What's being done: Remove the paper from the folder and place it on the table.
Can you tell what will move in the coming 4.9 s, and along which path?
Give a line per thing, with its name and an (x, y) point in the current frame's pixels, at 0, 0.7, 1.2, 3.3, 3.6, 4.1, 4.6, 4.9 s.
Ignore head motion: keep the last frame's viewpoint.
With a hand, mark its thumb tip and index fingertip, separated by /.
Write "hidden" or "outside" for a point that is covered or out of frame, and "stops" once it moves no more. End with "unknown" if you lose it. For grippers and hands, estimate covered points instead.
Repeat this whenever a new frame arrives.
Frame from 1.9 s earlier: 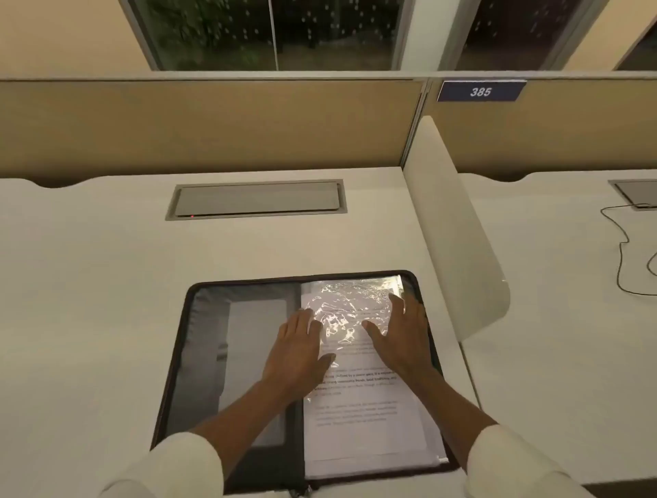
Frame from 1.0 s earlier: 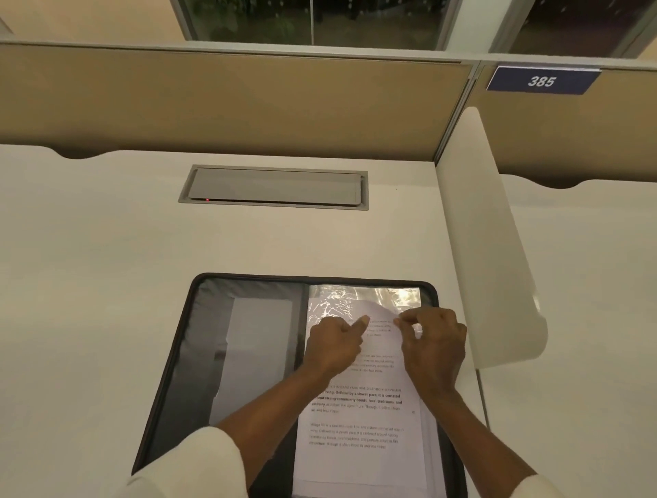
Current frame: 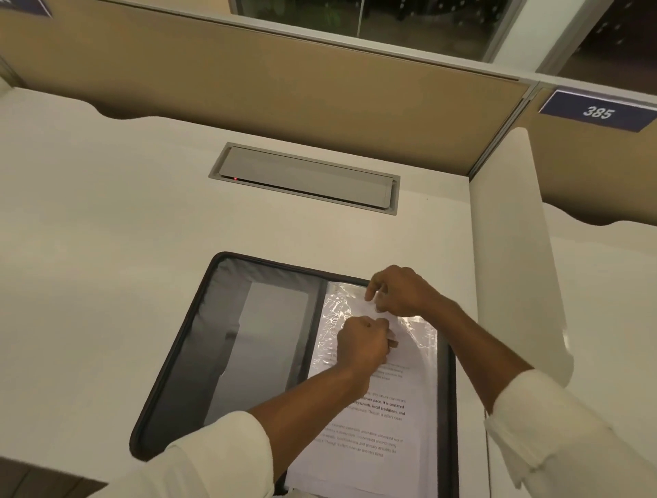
printed paper sheet: (370, 402) (375, 386) (381, 334) (107, 324) (110, 331) (99, 327) (105, 325) (105, 325)
clear plastic sleeve: (370, 390) (372, 382) (372, 382) hidden hidden (331, 354) (365, 387) (368, 389)
left hand: (382, 319)/(392, 332) (387, 389)/(352, 331) (373, 431)/(343, 356) unknown
right hand: (380, 311)/(370, 304) (386, 316)/(393, 294) (389, 269)/(399, 260) (134, 259)/(151, 255) (135, 281)/(154, 253) (105, 364)/(118, 321) (286, 327)/(289, 317) (380, 382)/(409, 367)

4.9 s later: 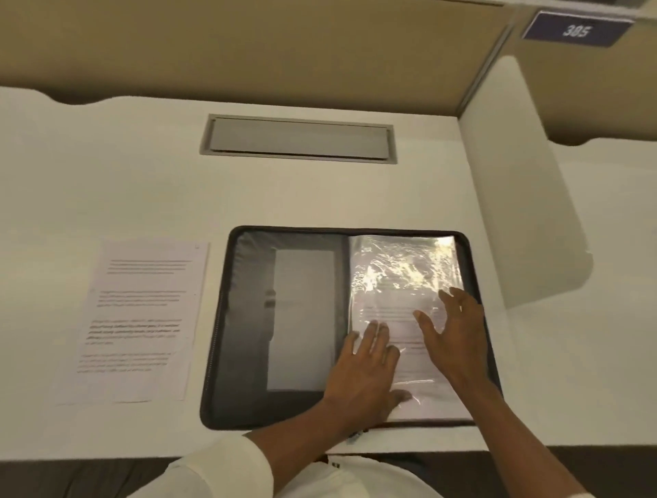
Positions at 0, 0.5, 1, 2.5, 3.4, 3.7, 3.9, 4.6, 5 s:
printed paper sheet: (409, 323) (409, 323) (409, 323) (407, 333) (422, 330) (422, 330) (422, 330) (422, 330) (417, 326)
clear plastic sleeve: (409, 323) (413, 324) (409, 319) (290, 325) stops
clear plastic sleeve: hidden hidden (473, 323) (407, 328) (425, 325) (424, 323) (418, 325) (416, 318) (415, 319)
left hand: (406, 395)/(386, 351) (439, 390)/(403, 347) (462, 320)/(416, 323) (385, 325)/(368, 329) (457, 258)/(428, 292) (424, 264)/(424, 287) (424, 263)/(417, 284) (444, 280)/(434, 280) (464, 262)/(432, 276)
right hand: (419, 315)/(441, 297) (433, 329)/(461, 299) (427, 352)/(418, 301) (437, 310)/(464, 294) (453, 304)/(460, 290) (449, 296)/(445, 288) (457, 251)/(449, 255) (411, 250)/(416, 241) (423, 252)/(421, 248)

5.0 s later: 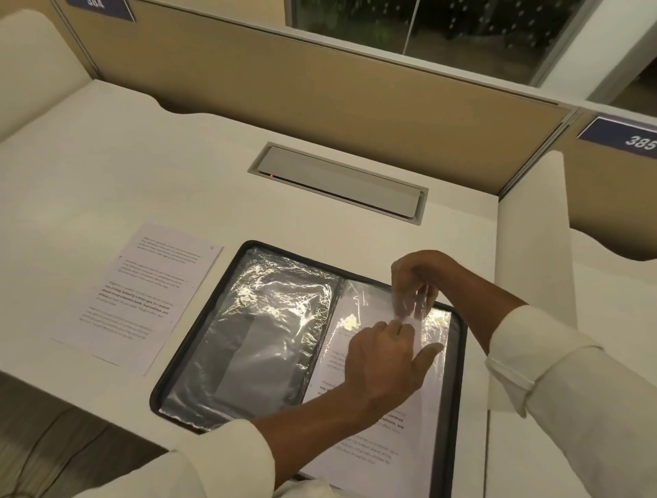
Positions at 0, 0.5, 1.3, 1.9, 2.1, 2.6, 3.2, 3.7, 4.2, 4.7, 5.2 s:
printed paper sheet: (375, 390) (379, 368) (399, 298) (411, 223) (399, 209) (276, 262) (141, 285) (146, 297) stops
left hand: (435, 340)/(403, 344) (384, 413)/(345, 343) (385, 429)/(352, 353) (365, 384)/(349, 348) (350, 327)/(321, 306) (218, 296)/(211, 298) (81, 295)/(81, 300) (96, 301)/(84, 303) (129, 295)/(111, 299) (314, 378)/(300, 376) (370, 416)/(351, 398)
right hand: (406, 317)/(408, 313) (408, 291)/(412, 289) (423, 254)/(433, 245) (447, 159)/(459, 151) (448, 146)/(463, 137) (328, 214)/(345, 191) (175, 292)/(184, 276) (167, 297)/(191, 284) (192, 302)/(214, 285) (332, 390)/(384, 387) (367, 433)/(405, 417)

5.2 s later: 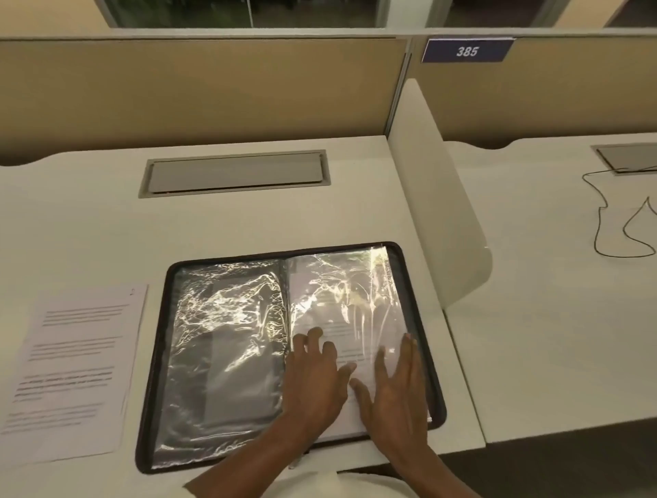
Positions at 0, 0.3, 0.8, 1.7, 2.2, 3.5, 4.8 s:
clear plastic sleeve: (351, 337) (322, 347) (243, 350) (230, 356) (224, 354) stops
clear plastic sleeve: hidden (368, 336) (368, 336) (350, 338) (349, 341) (337, 329) (338, 330)
left hand: (352, 360)/(332, 356) (363, 322)/(335, 349) (232, 339)/(236, 348) (211, 344)/(181, 338) (349, 293)/(332, 315) (370, 309)/(355, 301) (367, 303)/(352, 293)
right hand: (356, 375)/(382, 347) (332, 389)/(345, 351) (333, 356)/(337, 335) (374, 309)/(386, 306) (366, 310)/(379, 310) (323, 253)/(317, 252) (335, 271)/(338, 264)

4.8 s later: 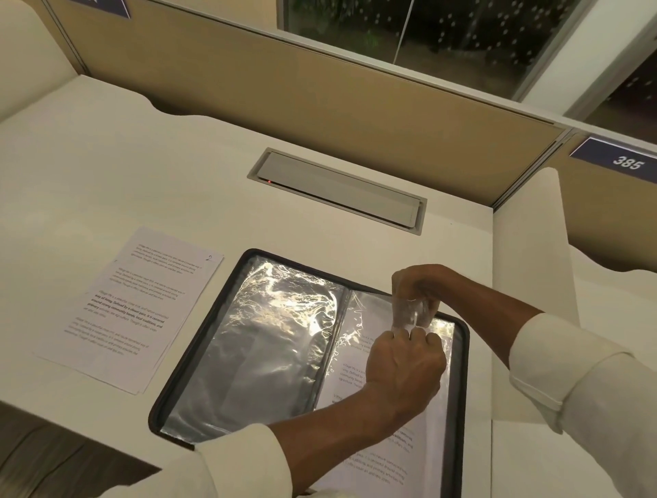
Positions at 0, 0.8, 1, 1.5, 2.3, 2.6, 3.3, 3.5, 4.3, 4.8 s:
printed paper sheet: (380, 400) (398, 325) (410, 294) (421, 213) (324, 290) (242, 286) (149, 303) (149, 304) (130, 304) (134, 306)
left hand: (421, 379)/(410, 361) (390, 439)/(359, 367) (387, 441)/(356, 377) (385, 440)/(357, 382) (276, 309)/(265, 298) (184, 306)/(190, 310) (98, 283)/(85, 294) (99, 287)/(85, 296) (175, 303)/(158, 307) (315, 418)/(318, 398)
right hand: (400, 329)/(404, 322) (419, 254)/(429, 253) (436, 227)/(443, 228) (463, 161)/(471, 164) (358, 210)/(363, 208) (288, 208)/(301, 214) (167, 305)/(178, 303) (172, 301)/(184, 305) (233, 338)/(251, 328) (362, 447)/(437, 481)

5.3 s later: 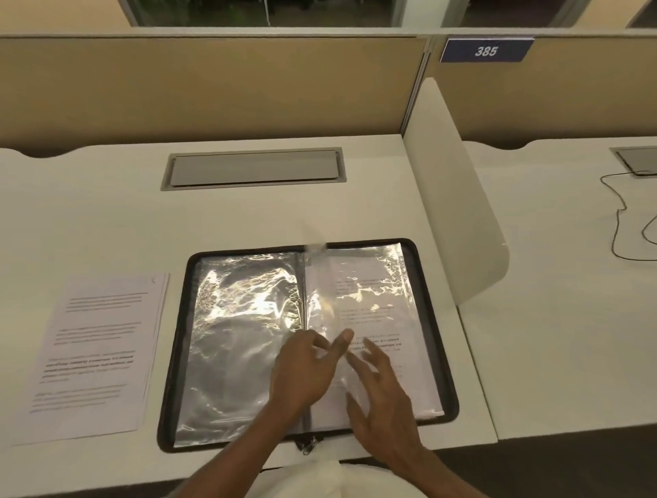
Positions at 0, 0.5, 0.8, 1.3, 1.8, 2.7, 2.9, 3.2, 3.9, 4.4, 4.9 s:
printed paper sheet: (364, 337) (364, 337) (364, 337) (364, 337) (368, 336) (363, 335) (363, 335) (363, 335) (361, 332) (362, 330) (357, 268)
clear plastic sleeve: (323, 339) (247, 344) (247, 343) (247, 344) (241, 343) stops
left hand: (350, 331)/(330, 353) (228, 348)/(221, 371) (216, 357)/(206, 375) (233, 310)/(225, 327) (333, 330)/(318, 338) (350, 264)/(337, 277) (358, 256)/(341, 266) (364, 243)/(361, 261) (355, 334)/(332, 314) (365, 363)/(321, 314) (367, 378)/(329, 321)
right hand: (342, 389)/(349, 348) (358, 345)/(378, 314) (374, 330)/(402, 303) (377, 326)/(407, 300) (388, 289)/(400, 281) (333, 241)/(340, 236) (325, 255)/(323, 251) (343, 251)/(341, 248) (363, 246)/(351, 258) (365, 272)/(369, 261) (357, 203)/(365, 195)

